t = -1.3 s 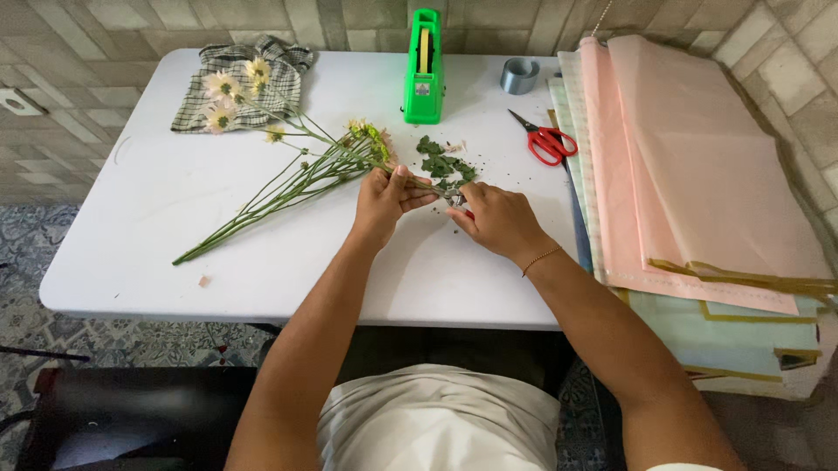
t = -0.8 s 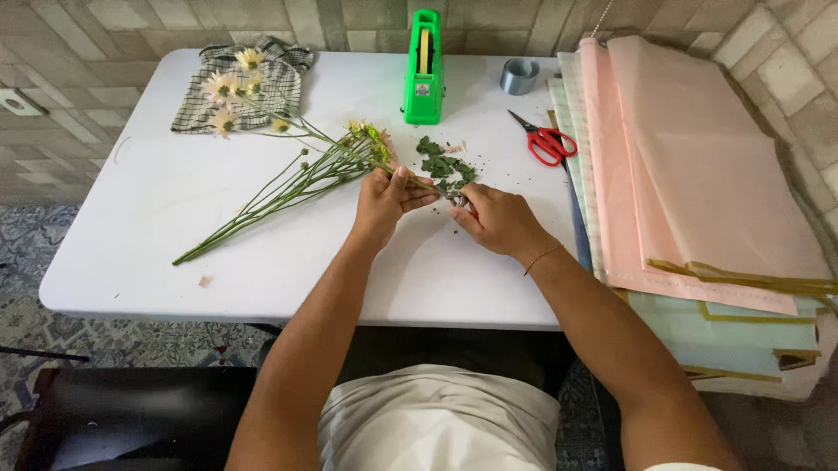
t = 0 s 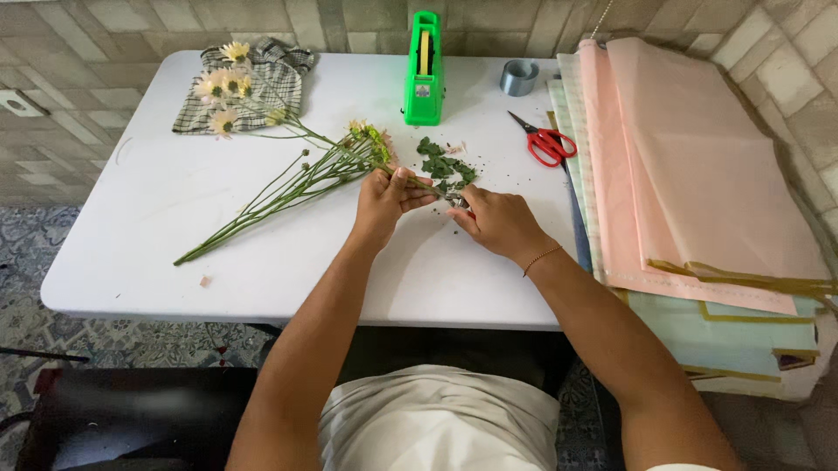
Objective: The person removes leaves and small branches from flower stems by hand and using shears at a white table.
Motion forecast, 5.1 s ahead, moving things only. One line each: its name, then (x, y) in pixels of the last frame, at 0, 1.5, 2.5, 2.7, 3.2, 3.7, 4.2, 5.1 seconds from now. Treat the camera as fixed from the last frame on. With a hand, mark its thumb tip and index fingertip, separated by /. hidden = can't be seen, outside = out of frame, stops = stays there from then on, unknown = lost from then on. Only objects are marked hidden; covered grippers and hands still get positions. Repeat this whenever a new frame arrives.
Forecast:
pale pink daisy stem: (327, 140) (326, 141) (327, 146) (328, 144) (332, 136) (336, 130) (338, 133) (354, 118)
small red-handled metal shears: (462, 203) (464, 208) (473, 200) (468, 203) (471, 200) (478, 196) (472, 200) (481, 188)
left hand: (403, 167)/(415, 176) (407, 166)/(414, 180) (408, 167)/(415, 182) (409, 167)/(418, 183) (415, 165)/(428, 182) (417, 161)/(429, 178) (419, 160)/(428, 177) (438, 177)/(439, 189)
right hand: (453, 211)/(467, 204) (451, 211)/(464, 192) (457, 207)/(470, 194) (452, 210)/(463, 193) (455, 206)/(464, 190) (463, 202)/(474, 183) (456, 204)/(466, 190) (459, 202)/(466, 184)

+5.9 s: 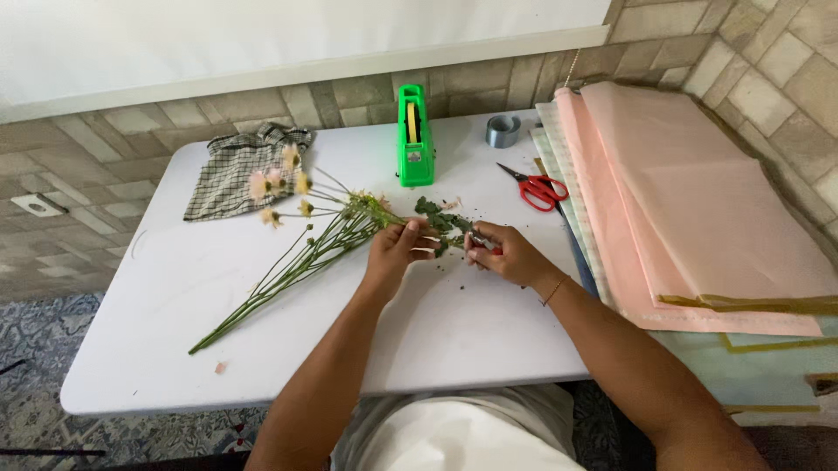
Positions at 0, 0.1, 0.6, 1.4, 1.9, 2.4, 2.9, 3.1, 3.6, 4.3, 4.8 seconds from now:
left hand: (416, 223)/(430, 227) (412, 224)/(427, 231) (406, 222)/(421, 225) (392, 219)/(408, 230) stops
right hand: (469, 253)/(467, 253) (466, 261)/(467, 255) (467, 252)/(466, 241) (459, 265)/(464, 240) stops

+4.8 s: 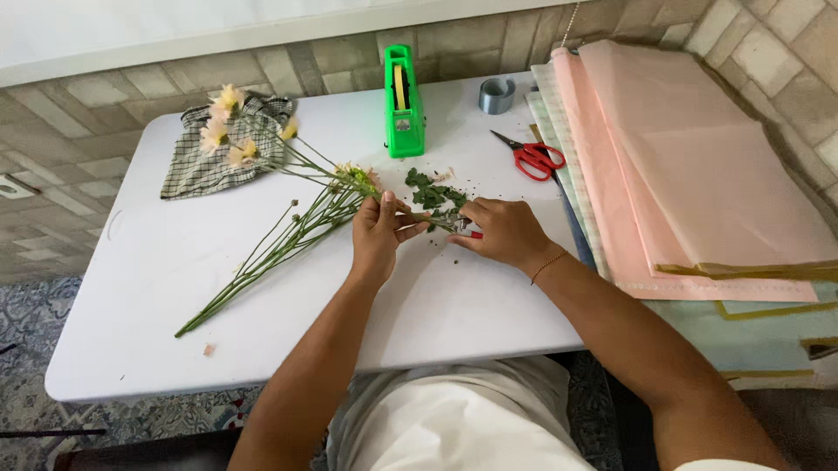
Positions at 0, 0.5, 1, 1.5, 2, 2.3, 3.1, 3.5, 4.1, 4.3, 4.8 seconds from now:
pale pink daisy stem: (335, 175) (335, 177) (337, 173) (337, 174) (337, 177) (341, 168) (363, 176) (362, 178) (342, 174) (339, 172) (335, 174)
left hand: (386, 194)/(401, 206) (384, 193)/(400, 205) (389, 195)/(403, 208) (391, 196)/(405, 207) (387, 194)/(404, 202) (396, 196)/(410, 208) (405, 200)/(419, 214) (403, 200)/(418, 210) (393, 198)/(408, 189) (394, 197)/(409, 191) (392, 194)/(410, 196)
right hand: (450, 240)/(463, 216) (450, 240)/(463, 225) (449, 243)/(462, 216) (447, 236)/(463, 219) (463, 237)/(466, 207) (468, 237)/(462, 209) (460, 234)/(460, 217) (458, 234)/(468, 225) (469, 239)/(465, 218) (469, 233)/(467, 217) (470, 227)/(473, 218)

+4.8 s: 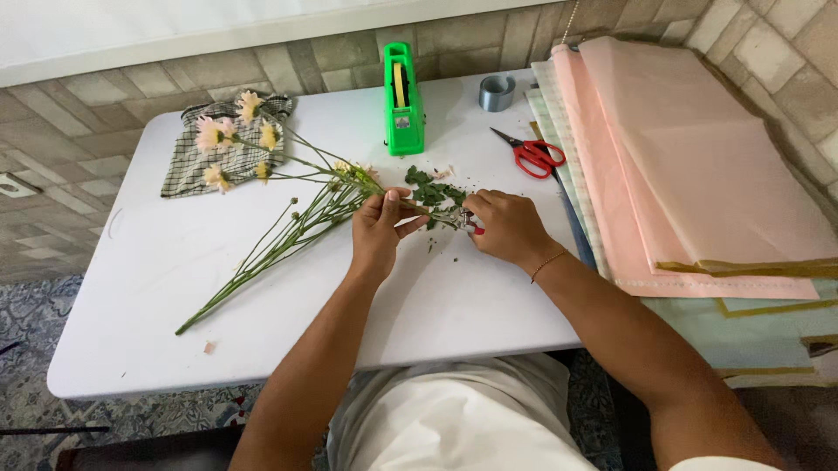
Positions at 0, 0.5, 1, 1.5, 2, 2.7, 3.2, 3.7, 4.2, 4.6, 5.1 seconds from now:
pale pink daisy stem: (335, 173) (336, 175) (341, 174) (347, 170) (348, 171) (352, 173) (355, 171) (355, 173) (357, 174) (357, 174) (349, 175)
left hand: (392, 192)/(409, 195) (390, 193)/(408, 196) (397, 196)/(412, 187) (407, 201)/(417, 186) stops

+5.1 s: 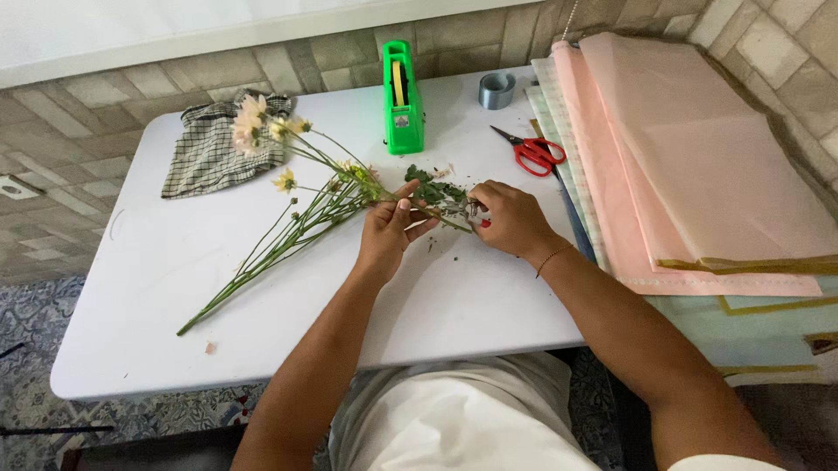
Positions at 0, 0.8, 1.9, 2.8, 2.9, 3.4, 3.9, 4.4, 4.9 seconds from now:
right hand: (473, 219)/(473, 206) (474, 221)/(472, 214) (471, 226)/(470, 217) (470, 232)/(465, 214) (475, 230)/(467, 217) (477, 226)/(471, 222) (480, 225)/(472, 216) stops

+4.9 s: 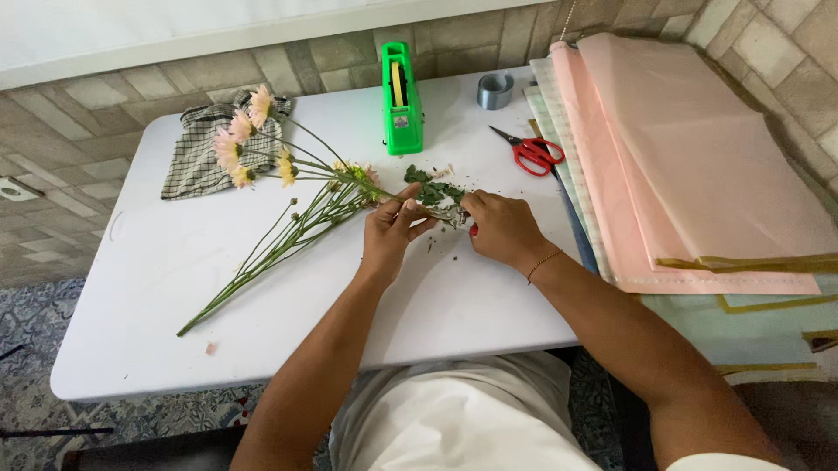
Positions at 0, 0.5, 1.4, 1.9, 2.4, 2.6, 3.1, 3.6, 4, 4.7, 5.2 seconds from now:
pale pink daisy stem: (347, 175) (346, 177) (362, 173) (373, 173) (383, 174) (380, 174) (381, 176) (385, 174) (388, 174) (391, 173) (351, 188)
small red-handled metal shears: (467, 222) (466, 223) (469, 222) (467, 227) (467, 228) (469, 220) (467, 228) (468, 228) (471, 223) (468, 224) (484, 203)
left hand: (412, 199)/(419, 185) (412, 201)/(417, 185) (412, 202)/(422, 189) (420, 209)/(431, 197) (422, 211)/(434, 200) (420, 208)/(432, 198) (421, 209)/(432, 198) (421, 210)/(433, 198) (421, 210)/(433, 198) (427, 211)/(437, 201) (414, 201)/(429, 208)
right hand: (480, 225)/(470, 214) (480, 223)/(471, 219) (475, 221)/(472, 216) (472, 222)/(470, 220) (476, 224)/(472, 224) (471, 222)/(474, 221) (466, 235)/(465, 222) (471, 226)/(470, 224) (461, 220)/(470, 221) (465, 224)/(465, 216) (479, 212)/(476, 194)

